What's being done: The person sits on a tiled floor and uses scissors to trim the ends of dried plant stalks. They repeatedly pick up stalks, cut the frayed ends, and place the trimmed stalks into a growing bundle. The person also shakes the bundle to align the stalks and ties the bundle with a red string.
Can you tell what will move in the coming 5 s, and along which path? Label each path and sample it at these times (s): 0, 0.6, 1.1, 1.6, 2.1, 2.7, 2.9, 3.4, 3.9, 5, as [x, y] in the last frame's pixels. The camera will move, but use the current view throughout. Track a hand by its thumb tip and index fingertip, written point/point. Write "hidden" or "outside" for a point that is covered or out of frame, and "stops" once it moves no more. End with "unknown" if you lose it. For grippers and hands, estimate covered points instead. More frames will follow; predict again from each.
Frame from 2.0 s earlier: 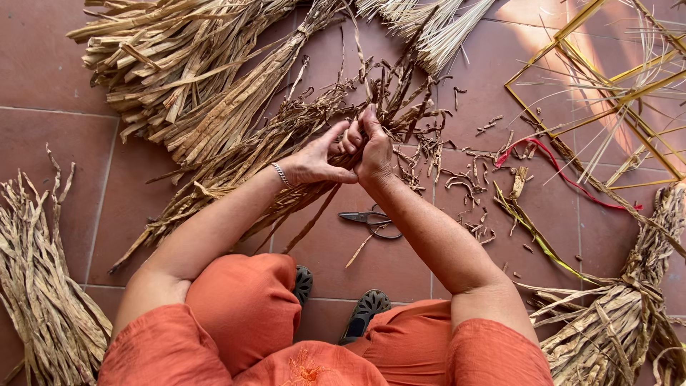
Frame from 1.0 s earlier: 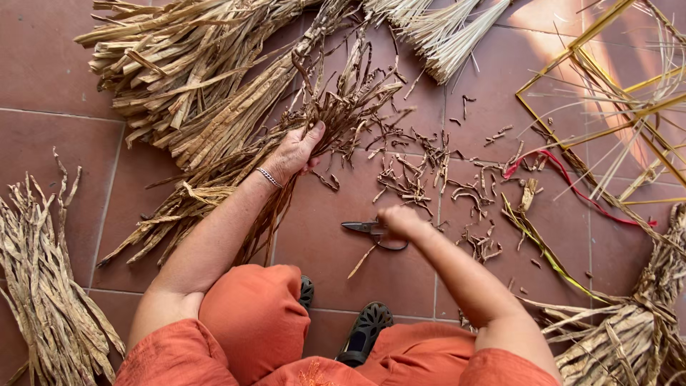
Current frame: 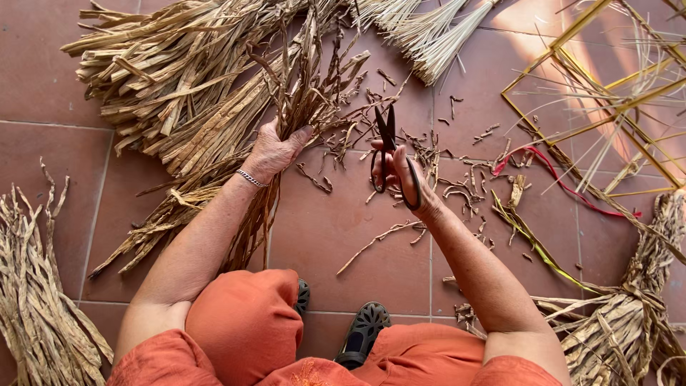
black scissors: [390, 150] [415, 147] [371, 155] [397, 146] [396, 151] [399, 147] [396, 149] [400, 151] [384, 143] [416, 136]
bunch of dried brown stalks: [282, 142] [289, 138] [304, 144] [304, 142] [307, 148] [308, 149] [308, 151] [303, 152] [300, 153] [301, 161]
left hand: [311, 130]/[307, 121] [318, 133]/[313, 116] [333, 149]/[329, 130] [331, 143]/[327, 127] [333, 155]/[331, 133] [332, 159]/[332, 135] [332, 161]/[335, 140] [323, 150]/[325, 157] [318, 146]/[315, 161] [325, 165]/[328, 170]
right hand: [401, 148]/[375, 145] [405, 147]/[403, 131] [382, 146]/[352, 157] [385, 141]/[389, 123] [375, 154]/[395, 137] [380, 155]/[399, 135] [375, 154]/[393, 137] [379, 147]/[391, 129] [372, 158]/[387, 128] [393, 147]/[412, 119]

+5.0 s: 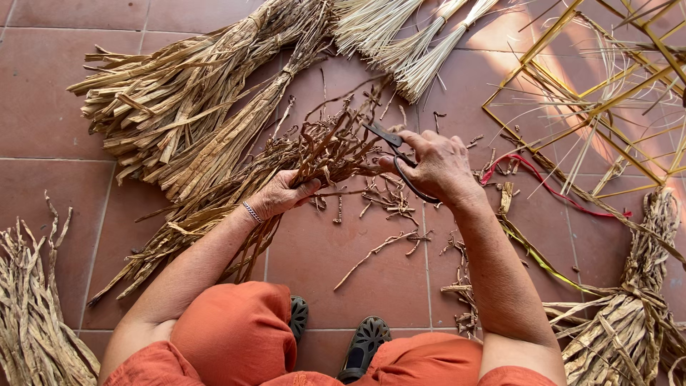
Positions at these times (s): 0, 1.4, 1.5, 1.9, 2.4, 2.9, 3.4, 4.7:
black scissors: [398, 148] [410, 158] [409, 159] [396, 162] [403, 163] [374, 175] [383, 155] [368, 165]
bunch of dried brown stalks: [295, 180] [295, 180] [295, 181] [295, 185] [296, 188] [311, 208] [310, 198] [304, 181]
left hand: [318, 183]/[321, 188] [317, 187]/[310, 197] [316, 187]/[311, 197] [319, 191]/[312, 200] [319, 194]/[310, 204] [318, 222]/[311, 230] [321, 209]/[308, 219] [330, 182]/[325, 173]
right hand: [381, 162]/[398, 134] [394, 163]/[397, 143] [391, 164]/[395, 140] [381, 164]/[385, 152] [394, 163]/[399, 169] [376, 169]/[360, 183] [385, 158]/[376, 163] [354, 187]/[370, 148]

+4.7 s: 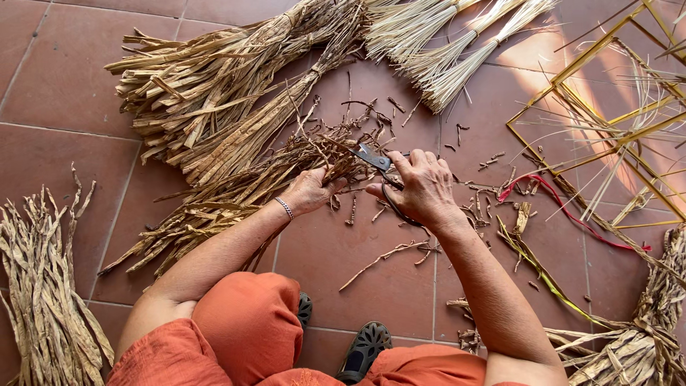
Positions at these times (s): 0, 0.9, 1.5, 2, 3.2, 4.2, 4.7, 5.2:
black scissors: [386, 169] [373, 171] [404, 155] [390, 175] [380, 169] [412, 161] [387, 161] [394, 164]
bunch of dried brown stalks: [319, 179] [315, 172] [312, 172] [299, 163] [306, 167] [310, 169] stops
left hand: [345, 183]/[341, 173] [340, 165]/[335, 167] [340, 167]/[327, 179] [326, 154]/[324, 157] [336, 165]/[330, 166] [336, 164]/[335, 159] [346, 169]/[338, 153] [341, 171]/[335, 149]
right hand: [369, 190]/[390, 153] [356, 189]/[380, 160] [398, 160]/[392, 159] [378, 176]/[382, 165] [378, 165]/[372, 177] [420, 150]/[391, 167] [369, 180]/[395, 153] [376, 184]/[408, 160]

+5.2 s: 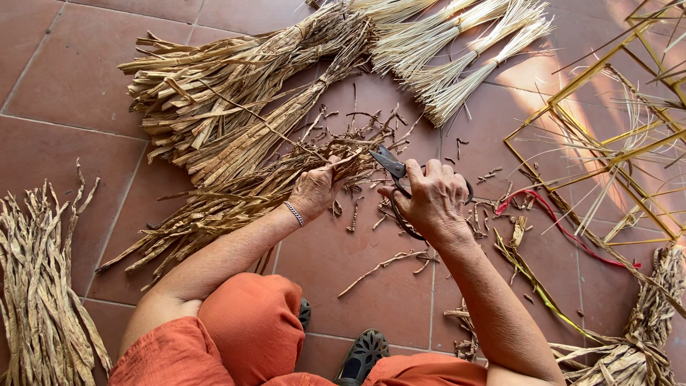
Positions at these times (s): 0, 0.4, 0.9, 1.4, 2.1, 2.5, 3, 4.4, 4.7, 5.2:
black scissors: [397, 173] [397, 173] [400, 175] [448, 165] [379, 180] [405, 182] [397, 182] [390, 177] [383, 181] [390, 176]
bunch of dried brown stalks: [318, 176] [318, 176] [318, 175] [310, 175] [305, 176] [307, 175] [305, 178] [276, 180] stops
left hand: [343, 178]/[338, 157] [345, 178]/[343, 158] [346, 179]/[338, 162] [340, 181]/[334, 167] [323, 186]/[330, 167] [335, 176]/[331, 158] [331, 183]/[335, 164] [328, 173]/[339, 140] [312, 171]/[334, 142] [314, 173]/[336, 146]
right hand: [379, 191]/[411, 170] [379, 189]/[407, 167] [392, 173]/[396, 183] [439, 149]/[430, 151] [365, 192]/[390, 177] [390, 180]/[394, 172] [384, 176]/[390, 186] [374, 176]/[376, 165] [370, 182]/[369, 172] [379, 169]/[382, 176]

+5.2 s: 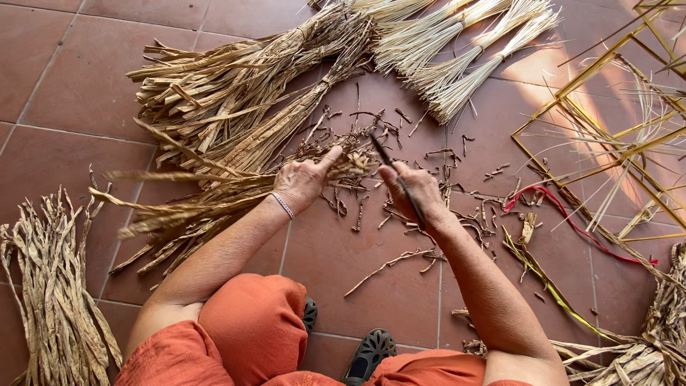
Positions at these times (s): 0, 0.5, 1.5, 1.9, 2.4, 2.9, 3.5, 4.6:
black scissors: [394, 175] [445, 149] [391, 160] [413, 157] [410, 167] [399, 166] [386, 205] [341, 251]
bunch of dried brown stalks: [279, 184] [298, 160] [303, 157] [294, 154] [128, 184] [89, 245] [62, 286] hidden
bunch of dried brown stalks: [209, 228] [209, 228] [209, 228] [209, 228] [209, 228] [209, 228] [209, 228] [219, 198]
left hand: [319, 174]/[340, 147] [329, 157]/[324, 155] [333, 159]/[331, 157] [316, 141]/[322, 148] [64, 110]/[90, 136] unknown
right hand: [383, 168]/[386, 175] [449, 140]/[425, 141] [392, 157]/[380, 168] [432, 139]/[404, 151] [433, 145]/[412, 158] [415, 139]/[413, 156] [401, 204]/[409, 207] [379, 269]/[369, 250]

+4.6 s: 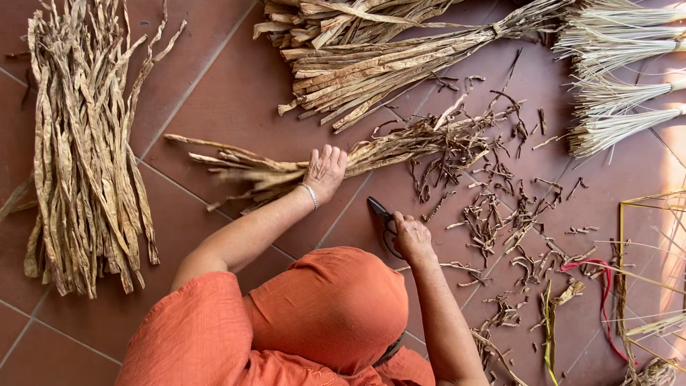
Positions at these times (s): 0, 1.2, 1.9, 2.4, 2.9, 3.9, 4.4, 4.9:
black scissors: [387, 223] [412, 239] stops
bunch of dried brown stalks: [348, 161] [345, 146] [364, 80] [373, 51] [527, 58] [524, 171] [521, 174] [557, 228]
left hand: [338, 175]/[345, 146] [338, 160]/[329, 144] [353, 98]/[356, 85] outside [520, 93]/[518, 66] [528, 168]/[546, 130] [550, 188]/[553, 122] [472, 194]/[474, 166]
right hand: [396, 240]/[397, 219] [361, 193]/[368, 175] [350, 194]/[335, 161] [343, 180]/[344, 156] [438, 131]/[474, 96] [453, 169]/[481, 138] [432, 176]/[461, 143] [587, 205]/[572, 192]

